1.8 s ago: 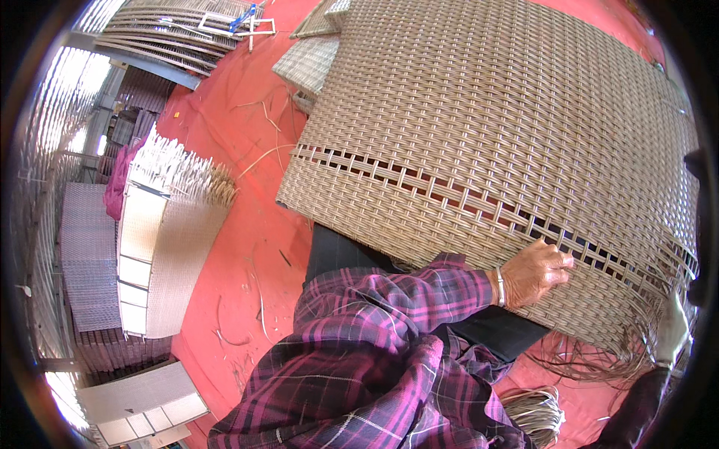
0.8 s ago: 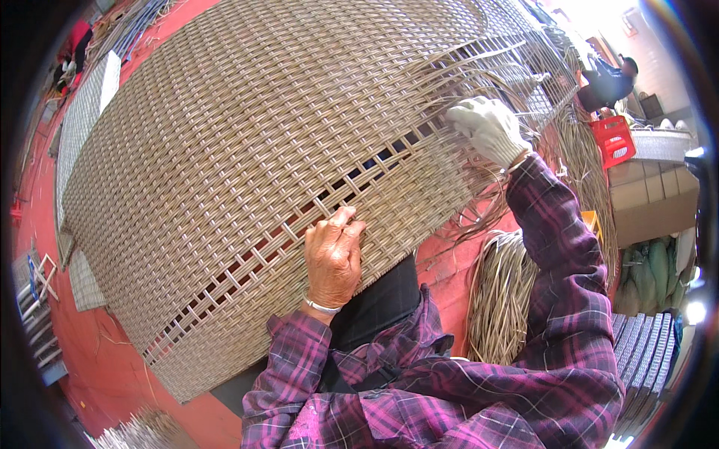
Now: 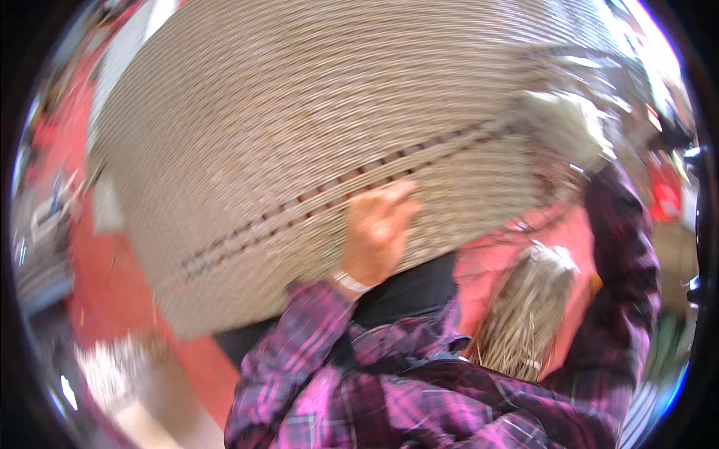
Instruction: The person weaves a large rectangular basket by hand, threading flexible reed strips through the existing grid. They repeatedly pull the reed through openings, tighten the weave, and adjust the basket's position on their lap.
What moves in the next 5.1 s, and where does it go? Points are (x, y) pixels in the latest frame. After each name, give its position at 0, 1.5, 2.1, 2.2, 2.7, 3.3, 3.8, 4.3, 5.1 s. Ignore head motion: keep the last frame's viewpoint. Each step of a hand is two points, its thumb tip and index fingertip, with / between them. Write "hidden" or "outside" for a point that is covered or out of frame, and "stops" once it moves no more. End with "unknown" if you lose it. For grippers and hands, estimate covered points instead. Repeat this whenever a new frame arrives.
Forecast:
large brown woven basket panel: (326, 140) (157, 255) (159, 252) (159, 252) (160, 251) (173, 238) (190, 217) (239, 176) (248, 170)
left hand: (400, 217)/(408, 211) (164, 307)/(154, 301) (168, 294)/(168, 285) (168, 292)/(168, 282) (165, 287)/(164, 281) (162, 265)/(164, 272) (193, 269)/(185, 261) (203, 252)/(193, 239) (242, 239)/(239, 233)
right hand: (511, 117)/(510, 109) (193, 319)/(169, 294) (183, 311)/(170, 288) (180, 309)/(165, 288) (181, 306)/(162, 282) (188, 309)/(168, 285) (214, 296)/(190, 262) (215, 279)/(205, 245) unknown

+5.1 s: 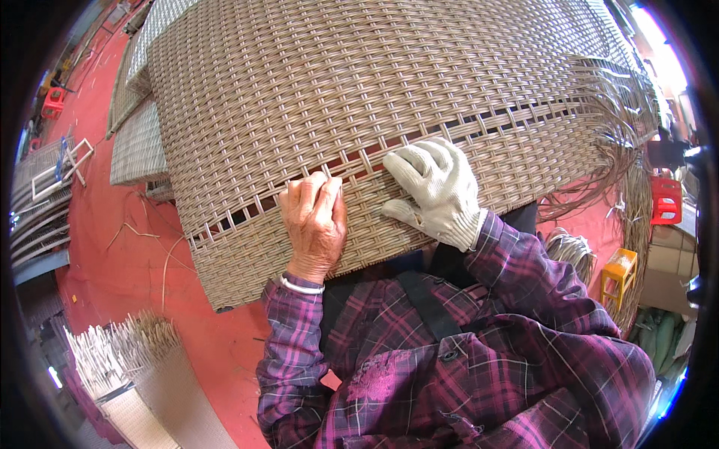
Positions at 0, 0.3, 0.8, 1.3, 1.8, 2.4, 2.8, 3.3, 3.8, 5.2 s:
large brown woven basket panel: (359, 112) (372, 109) (367, 113) (402, 87) (414, 86) (427, 64) (443, 54) stops
left hand: (337, 192)/(337, 183) (349, 181)/(346, 180) (344, 177)/(339, 164) (351, 168)/(345, 166) (357, 165)/(351, 165) (346, 163)/(343, 158) (353, 159)/(348, 156) (349, 157)/(345, 154) (353, 160)/(348, 156) (347, 158)/(342, 154)

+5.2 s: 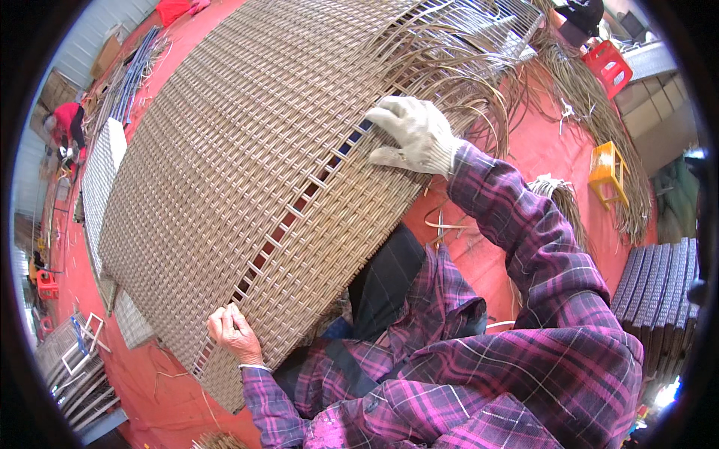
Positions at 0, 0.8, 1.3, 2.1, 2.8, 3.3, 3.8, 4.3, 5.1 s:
large brown woven basket panel: (258, 168) (239, 225) (210, 286) (193, 341) (191, 354) (184, 365) (186, 365) (185, 370) (184, 371)
left hand: (232, 307)/(229, 304) (270, 305)/(258, 292) (281, 312)/(267, 300) (216, 404)/(201, 394) (206, 401)/(208, 395) (222, 388)/(219, 379) (225, 379)/(221, 370) (220, 388)/(217, 381) (221, 377)/(220, 370)

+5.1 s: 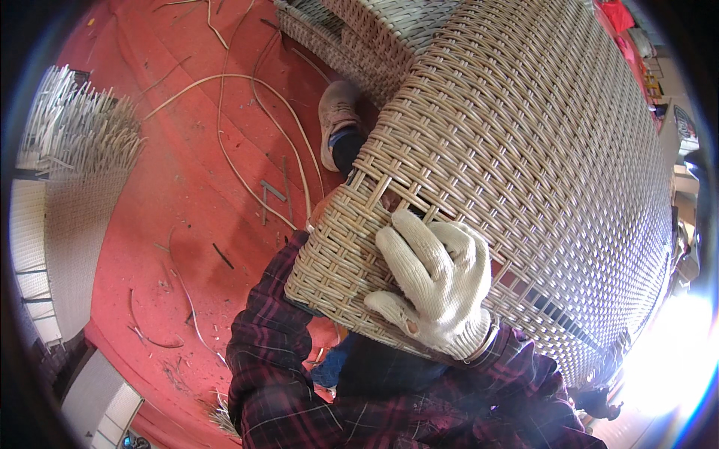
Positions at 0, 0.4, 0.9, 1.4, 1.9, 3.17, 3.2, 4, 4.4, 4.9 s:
large brown woven basket panel: (517, 196) (510, 194) (511, 193) (521, 183) (531, 174) (529, 175) (529, 175) (521, 167) stops
bunch of long tan reed strips: (236, 171) (246, 165) (304, 209) (352, 213) (603, 388) (607, 326) (608, 328) (556, 373) (589, 364) (569, 261)
left hand: (382, 195)/(398, 191) (378, 191)/(392, 188) (336, 169)/(328, 176) (375, 213)/(331, 208) (573, 304)/(563, 299) (549, 256)/(573, 240) (548, 257)/(569, 242) (257, 254)/(240, 264) (534, 353)/(522, 348) (300, 338)/(276, 346)
right hand: (387, 303)/(394, 234) (399, 301)/(397, 234) (392, 289)/(395, 231) (394, 310)/(414, 243) (511, 296)/(515, 229) (632, 275)/(627, 258) (633, 281)/(629, 263) (632, 311)/(635, 294) (529, 366)/(516, 313) (620, 243)/(620, 242)

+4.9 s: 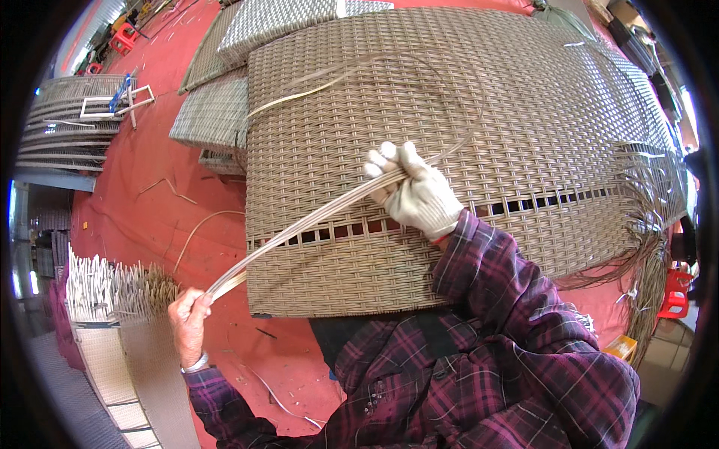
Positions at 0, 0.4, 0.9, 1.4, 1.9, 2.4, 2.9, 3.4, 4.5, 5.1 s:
bunch of long tan reed strips: (331, 208) (335, 210) (391, 160) (414, 179) (366, 184) (400, 178) (391, 179) (402, 200) (389, 222) (230, 283)
left hand: (208, 294)/(209, 304) (205, 304)/(208, 312) (186, 252)/(176, 233) (389, 209)/(384, 224) (186, 324)/(191, 336) (347, 205)/(344, 184) (272, 276)/(271, 289) (390, 213)/(397, 224) (385, 233)/(391, 223) (230, 289)/(232, 284)
right hand: (411, 141)/(383, 149) (457, 125)/(423, 124) (486, 104)/(465, 107) (433, 123)/(384, 135) (469, 110)/(427, 105) (426, 132)/(381, 138) (453, 114)/(432, 120) (406, 172)/(384, 204) (381, 194)/(376, 197) (389, 173)/(401, 147)

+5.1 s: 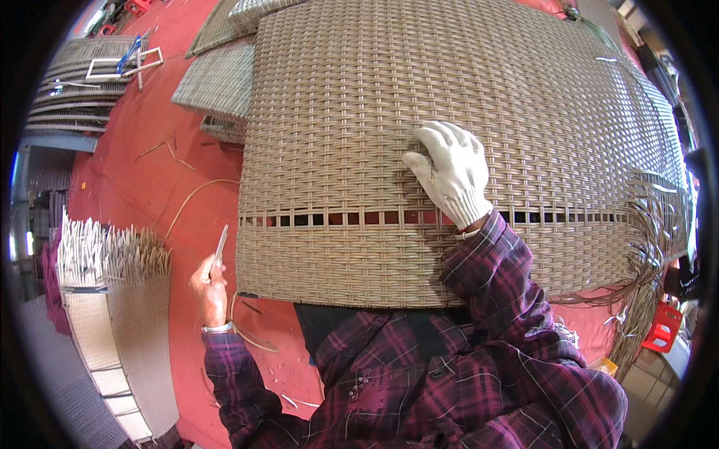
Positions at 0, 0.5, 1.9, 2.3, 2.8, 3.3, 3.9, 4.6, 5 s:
large brown woven basket panel: (433, 146) (448, 128) (416, 163) (416, 163) (416, 163) (416, 163) (423, 162) (421, 167) (418, 171)
bunch of long tan reed strips: (218, 253) (245, 201) (208, 258) (201, 253) (200, 257) (196, 268) (204, 275) stops
left hand: (217, 260)/(219, 254) (242, 221)/(249, 226) (263, 241)/(267, 233) (266, 246)/(267, 235) (268, 250)/(263, 239) (245, 260)/(244, 251) (236, 237)/(242, 233) (234, 233)/(236, 235) (234, 233)/(236, 237)
right hand: (401, 157)/(417, 131) (394, 200)/(408, 145) (265, 239)/(266, 211) (263, 235)/(260, 220) (270, 240)/(260, 222) (259, 253)/(240, 223) (246, 250)/(242, 228) stops

